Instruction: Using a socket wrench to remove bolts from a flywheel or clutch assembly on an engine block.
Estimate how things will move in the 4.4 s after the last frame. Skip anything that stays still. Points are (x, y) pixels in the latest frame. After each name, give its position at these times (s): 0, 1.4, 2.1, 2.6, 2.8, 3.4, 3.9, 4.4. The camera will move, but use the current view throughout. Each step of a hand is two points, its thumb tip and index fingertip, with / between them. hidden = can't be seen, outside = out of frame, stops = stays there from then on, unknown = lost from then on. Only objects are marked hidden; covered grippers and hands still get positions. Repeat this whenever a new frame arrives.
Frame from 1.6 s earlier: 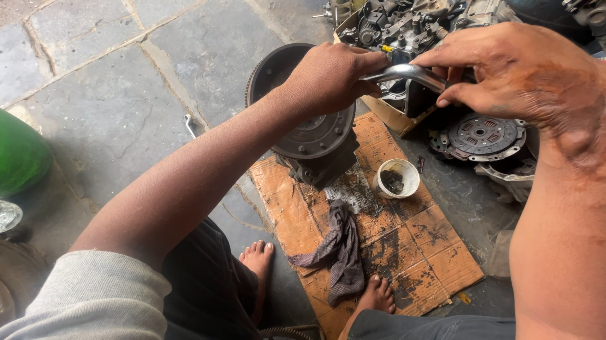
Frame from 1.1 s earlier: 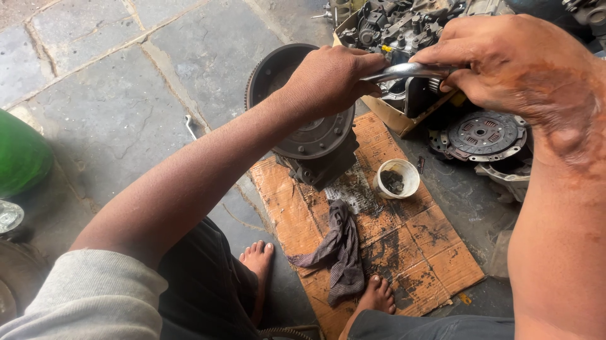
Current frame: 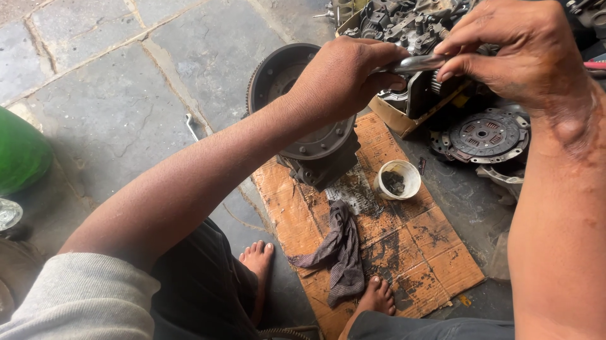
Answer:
chrome L-shaped socket wrench: (407, 64) (397, 57) (374, 34) (364, 63) (363, 69) (384, 61) (401, 54) (410, 51)
left hand: (405, 81)/(406, 56) (409, 87)/(406, 69) (391, 65)/(384, 53) (386, 60)/(383, 53) (386, 62)/(380, 57) (380, 80)/(372, 63) (386, 70)/(390, 45) (394, 62)/(416, 17)
right hand: (443, 69)/(444, 54) (404, 33)/(373, 15) (402, 38)/(368, 10) (393, 52)/(365, 56) (386, 60)/(361, 67) (360, 103)/(377, 93) (365, 92)/(361, 85) (394, 94)/(377, 63)

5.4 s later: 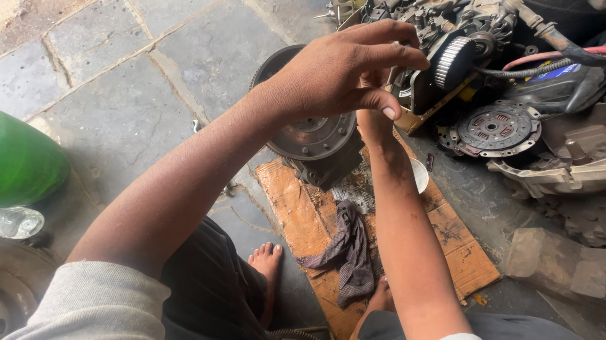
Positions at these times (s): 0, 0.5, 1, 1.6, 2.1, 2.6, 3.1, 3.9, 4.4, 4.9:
chrome L-shaped socket wrench: (394, 49) (394, 59) (410, 65) (419, 75) (434, 56) hidden hidden (385, 51) (376, 53) (379, 49)
left hand: (397, 120)/(427, 60) (403, 118)/(421, 51) (418, 107)/(416, 51) (429, 103)/(424, 39) (448, 70)/(451, 11) (449, 39)/(434, 31) (443, 22)/(446, 16) (428, 17)/(420, 17) (428, 18)/(418, 11) (432, 18)/(409, 9)
right hand: (357, 78)/(365, 63) (355, 75)/(357, 68) (355, 78)/(365, 61) (350, 85)/(360, 67) (359, 82)/(357, 72) (359, 81)/(359, 70) (357, 79)/(357, 65) (361, 67)/(345, 55) (365, 65)/(345, 62) (368, 58)/(382, 33)

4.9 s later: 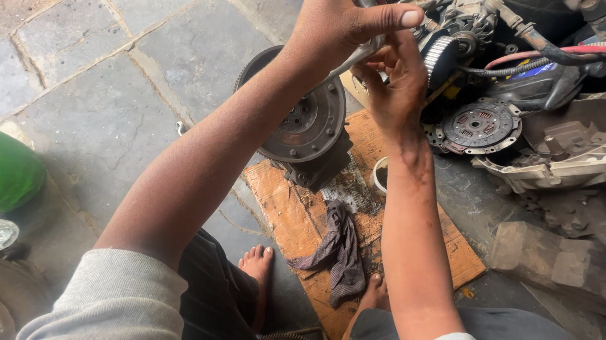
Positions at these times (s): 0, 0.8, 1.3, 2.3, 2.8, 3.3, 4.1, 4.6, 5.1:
chrome L-shaped socket wrench: (365, 50) (382, 38) (397, 31) (197, 27) (200, 30) (231, 36) (296, 49) (339, 67) (349, 80)
left hand: (416, 18)/(393, 9) (376, 62)/(366, 10) (373, 66)/(366, 50) (221, 47)/(225, 38) (229, 51)/(232, 45) (260, 59)/(261, 52) (300, 70)/(299, 67) (326, 83)/(318, 78) (339, 88)/(339, 74)
right hand: (354, 59)/(366, 33) (371, 45)/(380, 20) (386, 38)/(394, 2) outside/(583, 22) unknown

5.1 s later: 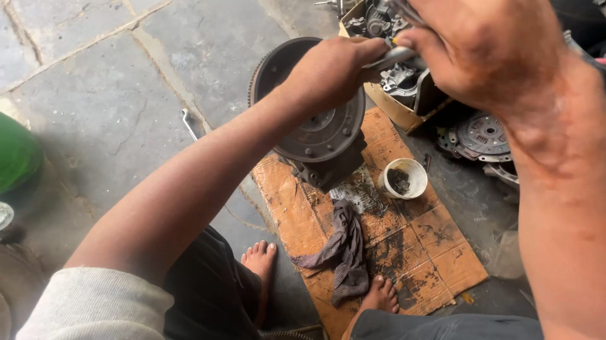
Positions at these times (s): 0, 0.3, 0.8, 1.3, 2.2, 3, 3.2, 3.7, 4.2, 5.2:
chrome L-shaped socket wrench: (396, 56) (387, 54) (386, 44) (392, 33) (421, 43) (428, 38) (416, 28) (414, 25) (408, 37) (409, 42)
left hand: (377, 66)/(379, 52) (379, 75)/(379, 51) (392, 68)/(393, 52) (403, 64)/(390, 53) (401, 60)/(405, 42) (402, 45)/(412, 21) (393, 41)/(402, 22) (399, 45)/(406, 21) (397, 68)/(391, 43) (386, 71)/(398, 47)
right hand: (399, 35)/(405, 5) (406, 30)/(395, 25) (390, 35)/(384, 27) (349, 86)/(402, 10) (380, 82)/(399, 87) (439, 53)/(409, 25) (436, 49)/(412, 14) (428, 55)/(430, 19) (460, 30)/(453, 2) (431, 24)/outside

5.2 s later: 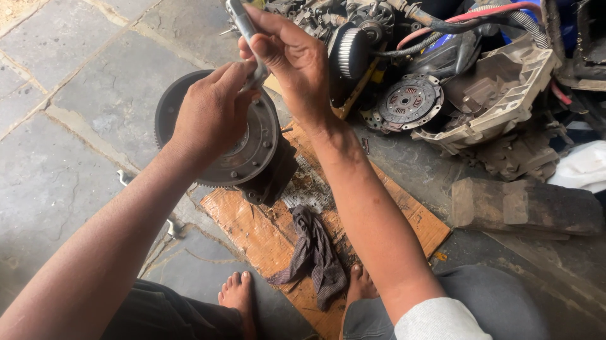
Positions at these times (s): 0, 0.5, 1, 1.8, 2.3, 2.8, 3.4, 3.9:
chrome L-shaped socket wrench: (258, 64) (233, 57) (231, 74) (244, 46) (242, 59) (243, 73) (246, 67) (249, 67)
left hand: (256, 93)/(255, 69) (255, 75)/(250, 59) (243, 74)/(236, 48) (250, 75)/(235, 36) (253, 84)/(243, 57) (253, 90)/(245, 62) (249, 91)/(241, 73) (247, 91)/(235, 75)
right hand: (258, 48)/(242, 14) (245, 49)/(207, 38) (227, 85)/(221, 75) (250, 98)/(241, 75) (278, 96)/(237, 56) (276, 116)/(242, 76) (285, 90)/(259, 56) (322, 92)/(273, 58)

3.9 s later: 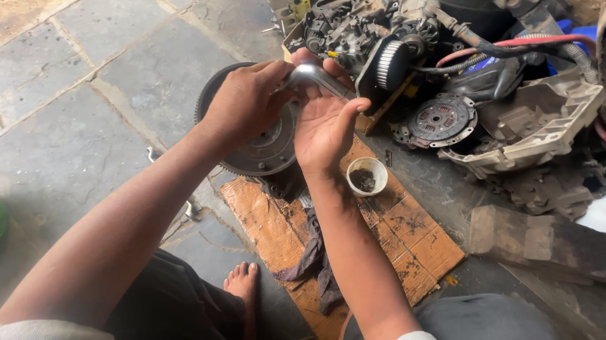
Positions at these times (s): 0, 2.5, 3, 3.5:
chrome L-shaped socket wrench: (301, 74) hidden hidden (350, 82)
left hand: (294, 96)/(286, 80) (351, 85)/(343, 79) (352, 89)/(346, 86) (357, 139)/(333, 109)

